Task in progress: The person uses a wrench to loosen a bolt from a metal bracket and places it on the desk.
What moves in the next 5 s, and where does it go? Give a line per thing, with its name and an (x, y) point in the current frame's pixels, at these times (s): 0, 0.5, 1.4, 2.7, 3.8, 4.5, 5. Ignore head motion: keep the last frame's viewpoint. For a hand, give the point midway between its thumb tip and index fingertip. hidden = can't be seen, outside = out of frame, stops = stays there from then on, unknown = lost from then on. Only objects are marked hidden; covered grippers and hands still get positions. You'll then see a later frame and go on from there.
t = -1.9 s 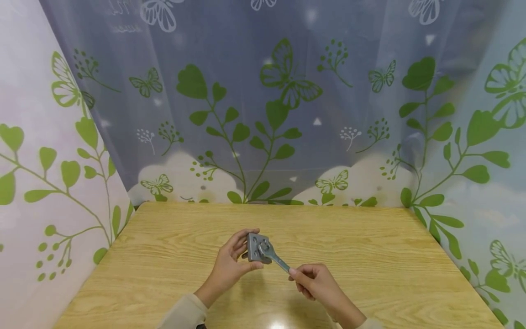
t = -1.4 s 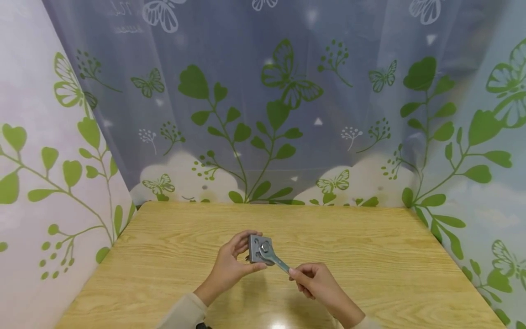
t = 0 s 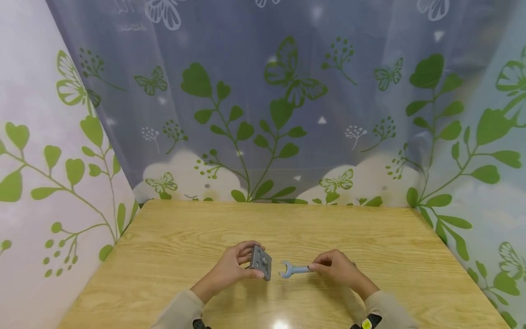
silver combination wrench: (317, 269) (307, 271) (293, 273) (306, 266) (329, 261) (335, 266) (333, 267)
gray metal bracket: (261, 262) (257, 251) (262, 248) (272, 283) (260, 260) stops
hex-head metal bolt: (263, 261) (258, 250) (263, 250) (274, 283) (260, 259) stops
left hand: (263, 253) (260, 242) (266, 242) (273, 268) (262, 251) (259, 247) (260, 246)
right hand: (307, 262) (301, 264) (289, 268) (297, 260) (315, 254) (323, 257) (324, 258)

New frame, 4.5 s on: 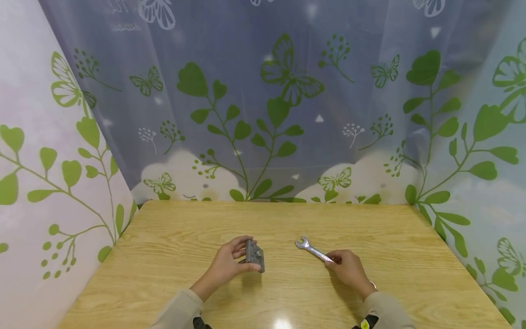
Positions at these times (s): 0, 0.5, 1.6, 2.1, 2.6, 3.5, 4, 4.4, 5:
gray metal bracket: (254, 256) (256, 256) (271, 258) (271, 258) (272, 259) (273, 261) (271, 259) stops
hex-head metal bolt: (256, 255) (258, 255) (268, 260) (268, 260) (268, 261) (269, 263) (268, 263) (269, 262) (266, 259)
left hand: (257, 246) (258, 246) (276, 253) (276, 253) (277, 253) (279, 256) (277, 254) stops
right hand: (322, 256) (323, 257) (277, 249) (275, 251) (275, 256) (276, 256) (275, 256) (276, 255) (278, 251)

